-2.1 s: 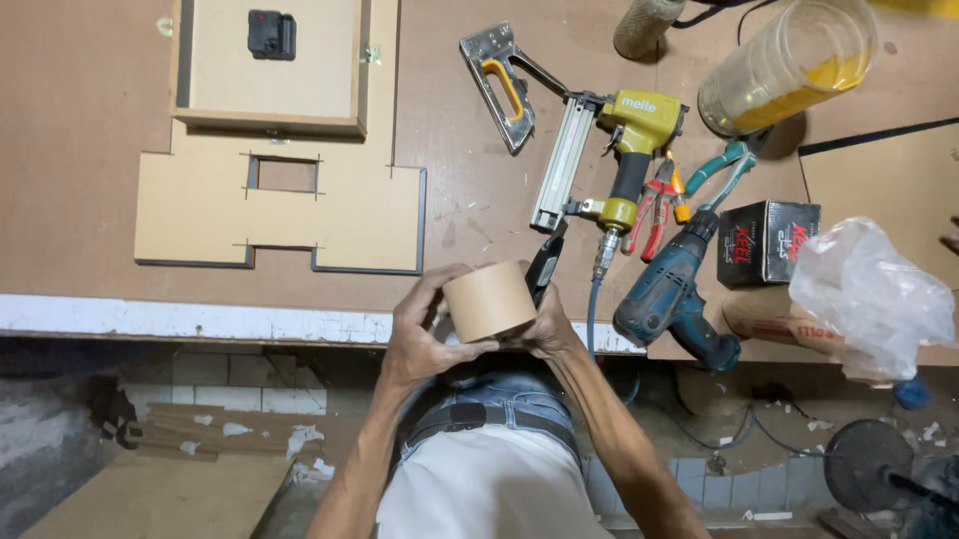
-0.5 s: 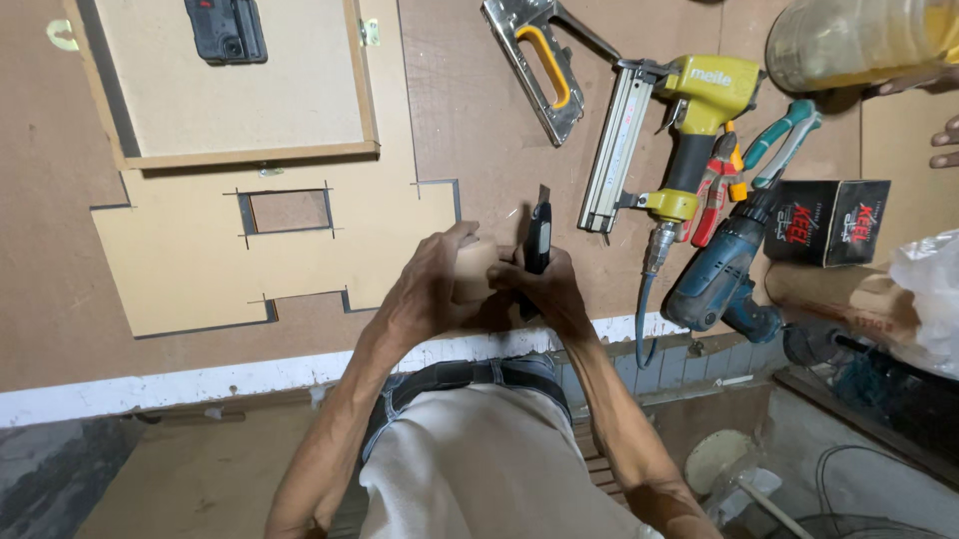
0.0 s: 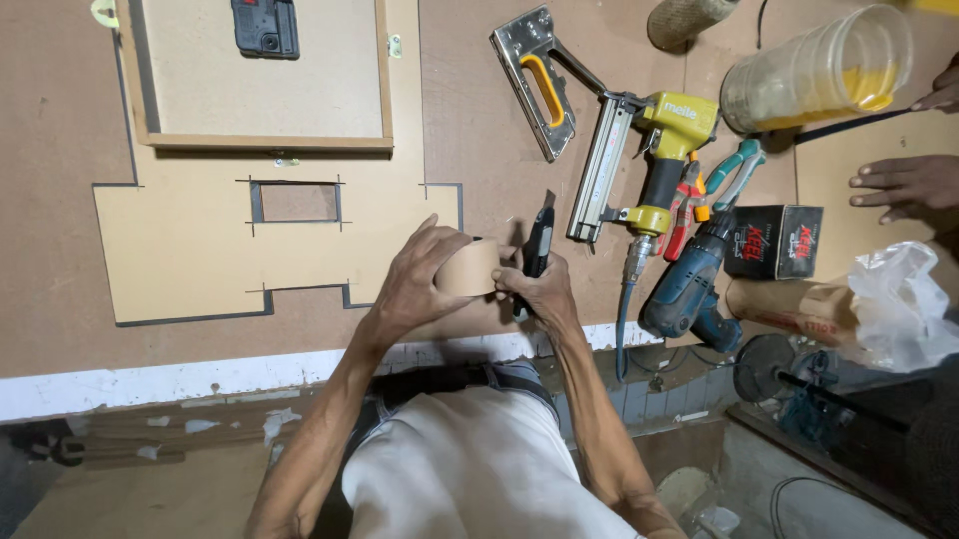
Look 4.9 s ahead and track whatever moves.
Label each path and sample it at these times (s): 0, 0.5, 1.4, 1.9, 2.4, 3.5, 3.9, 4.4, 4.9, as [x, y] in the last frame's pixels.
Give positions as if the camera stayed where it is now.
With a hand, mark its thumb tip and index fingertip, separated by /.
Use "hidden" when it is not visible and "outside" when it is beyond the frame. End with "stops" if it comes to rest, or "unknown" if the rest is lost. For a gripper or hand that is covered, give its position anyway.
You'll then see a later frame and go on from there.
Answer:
brown paper tape roll: [468, 268] [440, 274] [440, 267] [444, 269] [445, 285] [441, 249] [444, 256] [436, 267] [426, 229]
black utility knife: [535, 252] [509, 296] [493, 301] [504, 297] [504, 296] [518, 268] [505, 273] [500, 281] [542, 265]
left hand: [474, 298]/[471, 239] [451, 301]/[445, 245] [443, 288]/[456, 250] [437, 294]/[459, 248] [446, 303]/[467, 241] [456, 272]/[457, 216] [457, 282]/[460, 223] [444, 288]/[458, 234] [431, 247]/[435, 190]
right hand: [495, 268]/[521, 276] [512, 304]/[505, 287] [491, 321]/[485, 287] [503, 313]/[499, 288] [507, 312]/[494, 294] [524, 270]/[509, 255] [512, 282]/[498, 271] [508, 291]/[494, 271] [546, 277]/[526, 259]

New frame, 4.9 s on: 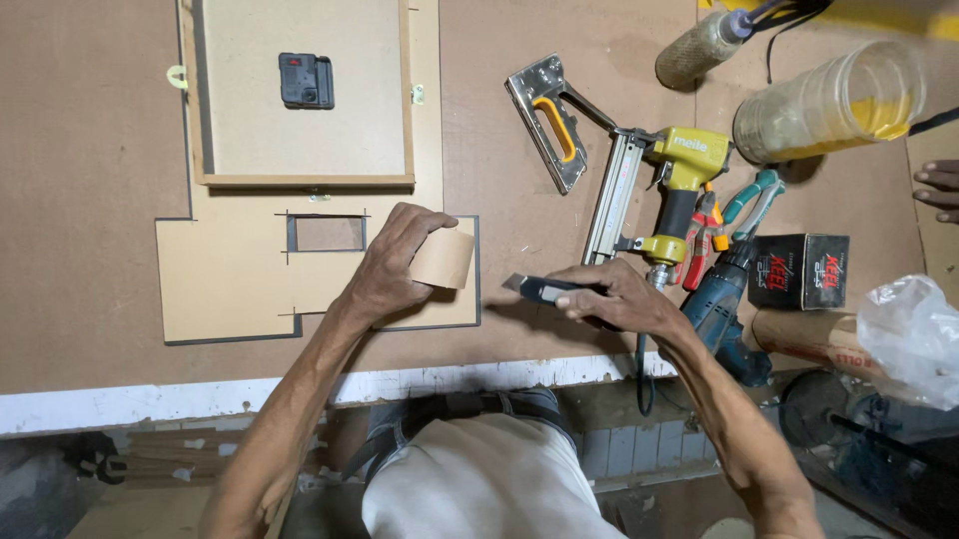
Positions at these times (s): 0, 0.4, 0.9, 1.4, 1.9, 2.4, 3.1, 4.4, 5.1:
brown paper tape roll: [442, 258] [459, 270] [455, 272] [463, 278] [467, 282] [474, 295] [448, 285] [405, 308] [371, 280]
black utility knife: [554, 292] [528, 302] [536, 304] [529, 311] [530, 313] [495, 343] [499, 274] [485, 298] [502, 280]
left hand: [447, 275]/[450, 222] [478, 294]/[467, 238] [480, 298]/[458, 225] [489, 305]/[466, 228] [491, 312]/[474, 239] [489, 318]/[486, 264] [466, 316]/[456, 244] [400, 319]/[431, 272] [429, 302]/[463, 272]
right hand: [559, 304]/[540, 286] [532, 303]/[519, 295] [536, 306]/[521, 301] [529, 311]/[515, 309] [526, 313]/[513, 310] [510, 351]/[492, 332] [471, 290]/[487, 268] [454, 310]/[453, 264] [486, 268]/[490, 262]

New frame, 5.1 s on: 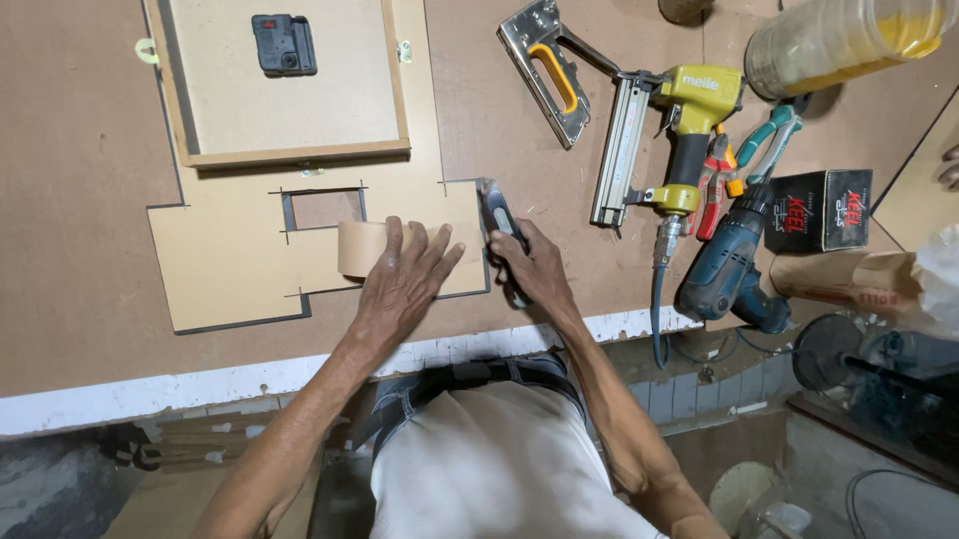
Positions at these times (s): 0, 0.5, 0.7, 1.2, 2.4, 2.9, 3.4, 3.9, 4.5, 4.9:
brown paper tape roll: [369, 249] [369, 247] [374, 248] [376, 248] [372, 253] [371, 239] [332, 216] [184, 308] [193, 354] [250, 453]
black utility knife: [503, 238] [489, 277] [490, 277] [492, 279] [494, 303] [527, 313] [527, 266] [513, 244] [523, 265] [556, 348]
wooden clock panel with frame: [285, 52] [285, 52] [285, 52] [285, 52] [285, 52] [285, 52] [285, 52] [274, 67] [300, 112] [365, 231]
left hand: [430, 267]/[462, 234] [434, 278]/[464, 246] [442, 283]/[464, 242] [440, 284]/[461, 243] [447, 291]/[465, 250] [429, 269]/[469, 244] [346, 213]/[327, 163] [116, 264]/[159, 252] [157, 306]/[194, 302] [221, 412]/[250, 399]
right hand: [486, 227]/[489, 222] [481, 290]/[494, 243] [483, 288]/[494, 242] [484, 291]/[490, 241] [490, 314]/[491, 270] [516, 325]/[530, 277] [491, 266]/[502, 256] [483, 250]/[490, 243] [493, 279]/[514, 269] [532, 360]/[549, 351]

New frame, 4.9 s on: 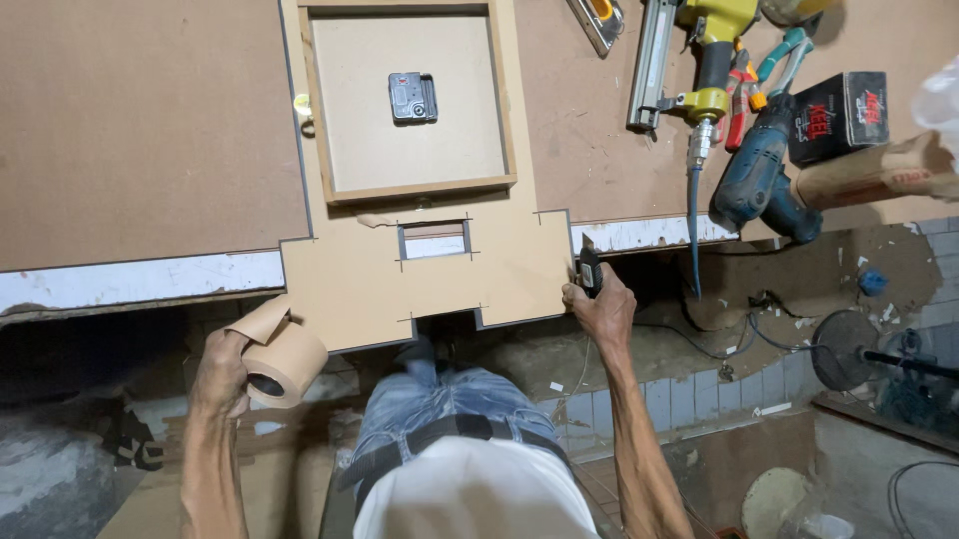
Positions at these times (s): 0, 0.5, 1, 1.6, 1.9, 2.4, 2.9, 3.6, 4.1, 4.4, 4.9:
brown paper tape roll: [282, 364] hidden hidden [324, 388] [329, 415] [296, 423] [367, 380] [336, 452] [301, 380] [308, 366] [312, 403]
black utility knife: [589, 269] [536, 289] [527, 341] [618, 314] [631, 316] [435, 280] [424, 365] [432, 363] [464, 313] [521, 297] [534, 304]
wooden clock panel with frame: [414, 105] [465, 108] [451, 103] [440, 109] [440, 130] [450, 142] stops
small brown tape scrap: [373, 220] [373, 220] [373, 220] [373, 220] [373, 220] [362, 263] hidden hidden hidden hidden hidden
right hand: [565, 283]/[582, 276] [538, 309]/[537, 312] [506, 343]/[509, 335] [594, 280]/[598, 278] [598, 301]/[609, 293] [431, 307]/[423, 271] [407, 368]/[400, 358] [408, 404]/[414, 388] [443, 332]/[450, 324] [495, 308]/[504, 302] [508, 311]/[518, 306]

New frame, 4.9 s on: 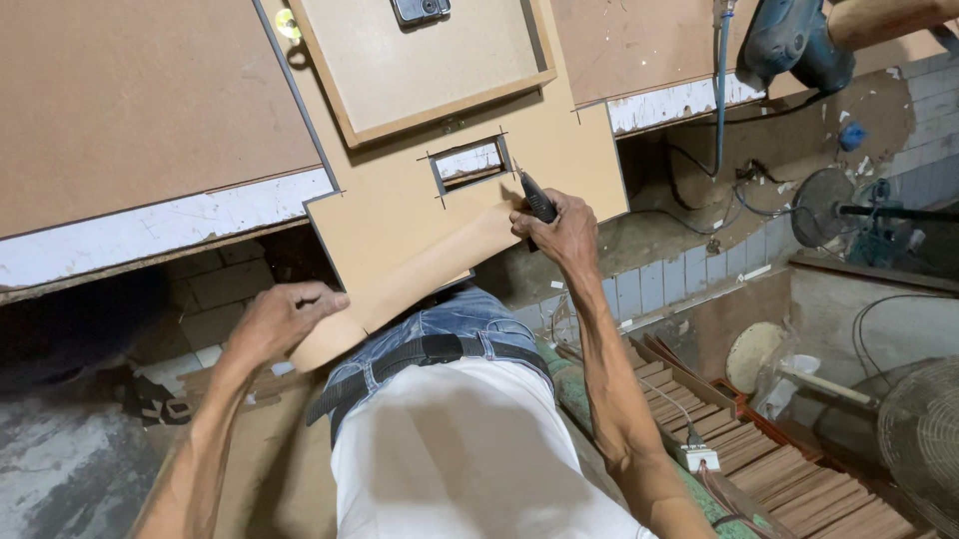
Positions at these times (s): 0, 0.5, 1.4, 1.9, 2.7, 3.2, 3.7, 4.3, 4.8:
brown paper tape roll: [318, 340] [310, 306] [327, 279] [345, 279] [351, 280] [350, 281] [352, 280] [357, 281] [348, 282]
black utility knife: [536, 199] [551, 196] [566, 175] [574, 160] [575, 159] [570, 157] [570, 153] [579, 155] [578, 157]
left hand: [354, 305]/[344, 309] [335, 281]/[326, 298] [351, 249]/[329, 255] [376, 259]/[352, 265] [374, 256]/[352, 264] [367, 257]/[349, 271] [371, 256]/[343, 276] [376, 258]/[363, 259] [375, 257]/[356, 265]
right hand: [510, 211]/[518, 203] [525, 207]/[531, 200] [530, 191]/[547, 188] [545, 180]/[559, 178] stops

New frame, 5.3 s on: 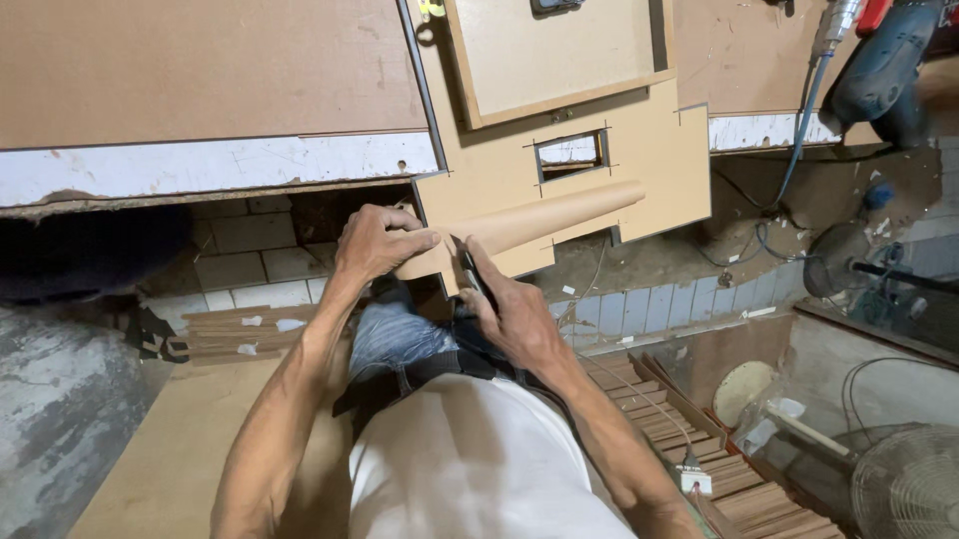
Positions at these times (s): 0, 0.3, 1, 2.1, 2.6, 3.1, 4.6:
brown paper tape roll: [414, 255] [421, 256] [428, 257] [260, 292] [360, 252] [395, 302] [393, 256]
black utility knife: [475, 274] [457, 277] [530, 324] hidden [426, 210] [569, 213] [654, 162]
left hand: [445, 233]/[430, 230] [451, 236]/[436, 231] [451, 237]/[436, 232] [264, 246]/[272, 244] [373, 239]/[372, 235] [426, 282]/[424, 279] [438, 234]/[414, 240]
right hand: [472, 291]/[480, 231] [458, 291]/[459, 233] [508, 340]/[526, 281] unknown

